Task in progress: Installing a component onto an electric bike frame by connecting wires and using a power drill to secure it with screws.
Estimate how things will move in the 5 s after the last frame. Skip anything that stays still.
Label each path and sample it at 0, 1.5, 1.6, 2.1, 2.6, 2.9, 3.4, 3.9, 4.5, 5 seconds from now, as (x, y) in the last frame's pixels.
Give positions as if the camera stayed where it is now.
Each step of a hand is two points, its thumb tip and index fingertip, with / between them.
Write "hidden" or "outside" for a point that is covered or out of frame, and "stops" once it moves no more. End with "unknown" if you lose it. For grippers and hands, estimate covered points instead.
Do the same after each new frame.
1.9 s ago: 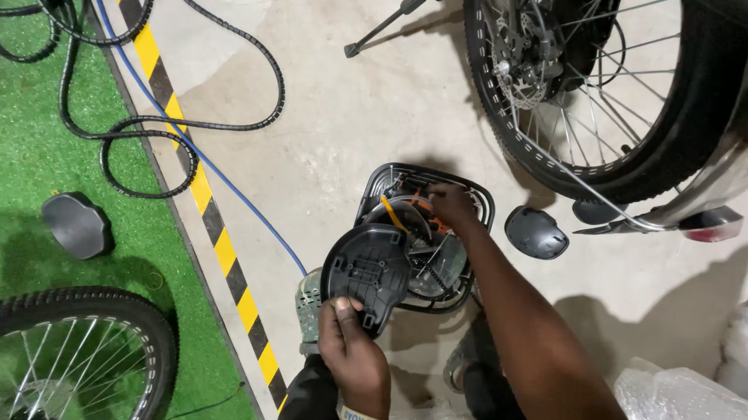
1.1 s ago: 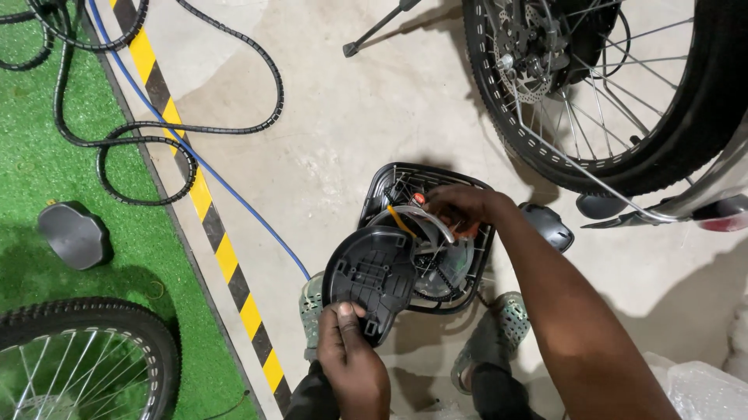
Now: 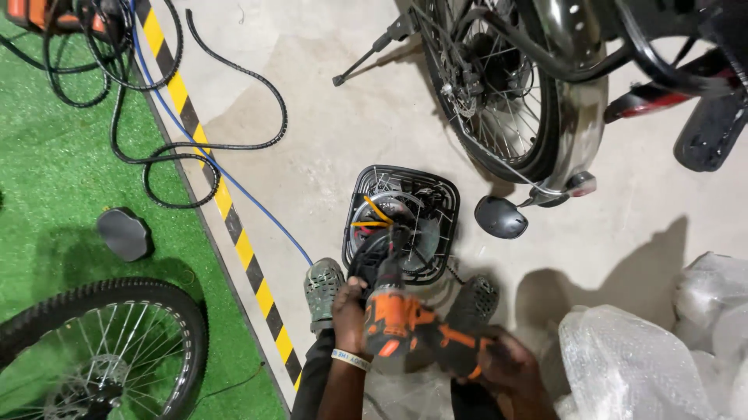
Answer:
black plastic backrest pad: (376, 257) (561, 242) (590, 246) (621, 237) (644, 211) outside (716, 205) (573, 171) outside hidden
orange and black cordless drill: (415, 330) outside outside outside outside outside outside outside outside outside
small metal screw: hidden (512, 311) (537, 313) (552, 311) (555, 284) (632, 300) (570, 308) (490, 291) (619, 307) outside
left hand: (354, 279)/(363, 291) (481, 279)/(513, 323) (512, 281)/(544, 322) (538, 269)/(555, 317) (557, 225)/(512, 292) (683, 184)/(626, 300) (570, 216)/(563, 310) (466, 227)/(447, 308) (605, 215)/(615, 307) unknown
right hand: (483, 365)/(474, 333) outside outside outside outside outside outside outside outside outside

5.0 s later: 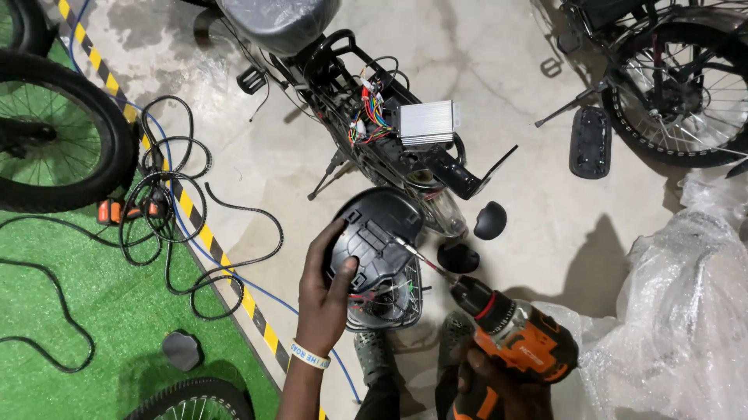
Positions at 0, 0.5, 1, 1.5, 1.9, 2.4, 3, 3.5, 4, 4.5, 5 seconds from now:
black plastic backrest pad: (374, 237) (419, 176) (463, 156) (456, 154) (456, 153) (457, 148) (456, 142) stops
orange and black cordless drill: (524, 341) (620, 333) (647, 318) (643, 291) (674, 282) (631, 278) (649, 277) (640, 282) (636, 279) (613, 286) (593, 285)
small metal screw: (400, 240) (483, 225) (508, 217) (496, 194) (528, 183) (490, 168) (532, 172) (527, 173) (525, 171) hidden hidden
left hand: (350, 259)/(342, 224) (421, 192)/(412, 182) (501, 180)/(495, 151) (501, 172)/(499, 146) (513, 174)/(503, 157) (510, 177)/(504, 157) (513, 181)/(505, 167) (509, 183)/(501, 171) stops
right hand: (472, 351)/(461, 354) (573, 331)/(539, 338) (591, 312)/(570, 324) (585, 297)/(576, 300) (615, 288)/(618, 288) (578, 277)/(561, 284) (603, 282)/(607, 273) (590, 287)/(590, 300) (589, 286)/(586, 282) (557, 287)/(564, 295) (542, 288)/(547, 289)

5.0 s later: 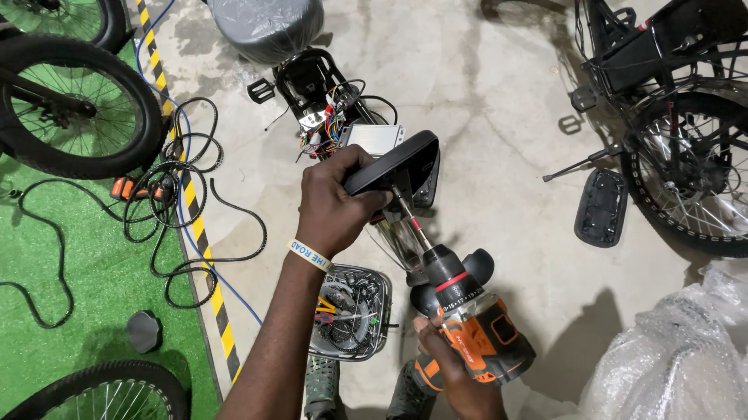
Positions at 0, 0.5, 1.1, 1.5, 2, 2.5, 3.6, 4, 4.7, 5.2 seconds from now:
orange and black cordless drill: (477, 336) (480, 332) (477, 333) (477, 326) (512, 388) (386, 341) (344, 336) (344, 340) (344, 338) (338, 338)
left hand: (385, 201)/(371, 186) (384, 200)/(369, 187) (384, 201)/(370, 188) (381, 199)/(368, 186) (387, 190)/(376, 179) (299, 266)/(299, 263) (325, 330)/(328, 335) (322, 329)/(327, 327) (321, 337)/(324, 322) (313, 315)/(316, 310)
right hand: (421, 327)/(428, 330) (422, 319)/(429, 324) (429, 314)/(442, 332) (436, 301)/(464, 315) (465, 351)/(476, 349) (359, 344)/(365, 350) (326, 341)/(329, 342) (325, 343)/(329, 346) (324, 343)/(328, 344) (318, 345)/(323, 351)

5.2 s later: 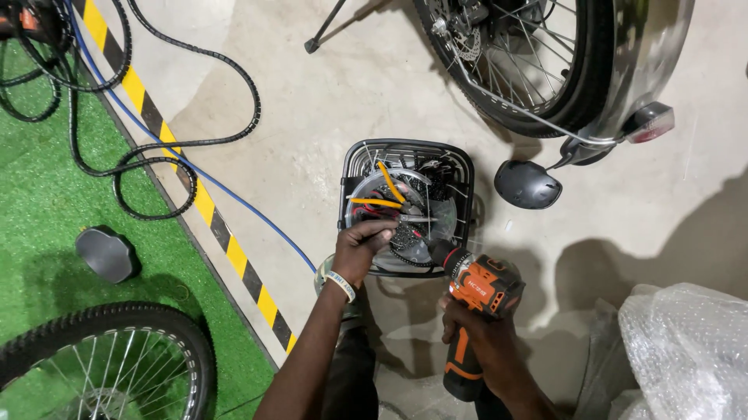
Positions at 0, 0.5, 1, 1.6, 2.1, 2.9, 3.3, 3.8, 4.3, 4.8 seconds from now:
orange and black cordless drill: (482, 289) (494, 293) (510, 306) outside hidden hidden hidden hidden hidden hidden
small metal screw: (394, 231) (400, 221) (409, 233) hidden hidden hidden hidden hidden hidden hidden
left hand: (390, 234)/(394, 224) (390, 224)/(392, 217) (402, 239)/(405, 236) unknown
right hand: (443, 303)/(453, 313) (452, 311)/(457, 312) (479, 332)/(489, 336) outside unknown

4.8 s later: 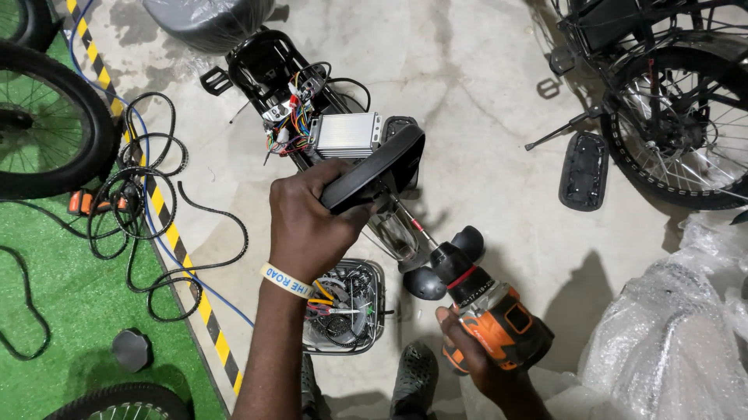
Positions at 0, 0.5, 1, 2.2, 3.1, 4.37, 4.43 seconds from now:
orange and black cordless drill: (497, 328) (500, 334) (404, 385) (345, 363) stops
left hand: (368, 207)/(364, 186) (369, 214)/(362, 185) (316, 280)/(310, 272) (326, 325)/(322, 316) (306, 326)/(311, 329) stops
right hand: (441, 313)/(450, 319) (454, 317)/(473, 301) (373, 391)/(376, 406) (322, 374)/(325, 373) (317, 376)/(321, 374) (321, 372)/(325, 374) (323, 373)/(326, 376)

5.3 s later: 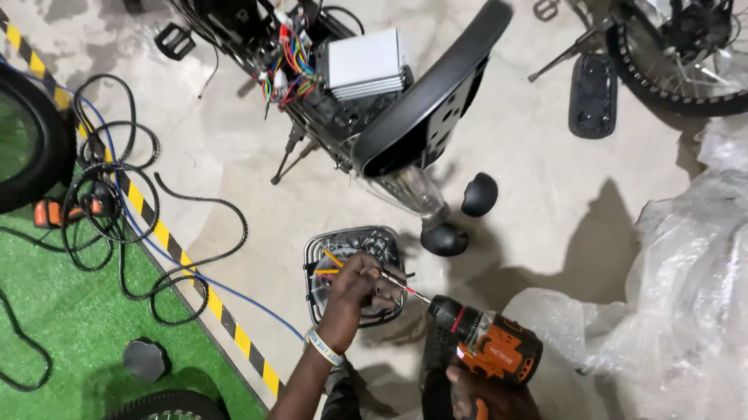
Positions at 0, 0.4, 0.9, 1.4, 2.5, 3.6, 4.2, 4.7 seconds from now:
black plastic backrest pad: (432, 96) (432, 96) (418, 101) (412, 105) (407, 109) (407, 115) (433, 109) (509, 101)
orange and black cordless drill: (496, 346) (540, 337) (637, 317) (627, 311) (593, 309) (586, 307) (463, 341) (375, 329)
small metal screw: (381, 273) (403, 230) (443, 150) (444, 151) hidden hidden hidden hidden
left hand: (378, 271)/(377, 275) (419, 227)/(395, 204) (452, 146)/(403, 106) (444, 145)/(395, 122) (436, 153)/(394, 123) (429, 158)/(382, 131) (379, 177)/(350, 162) (341, 356)/(336, 351)

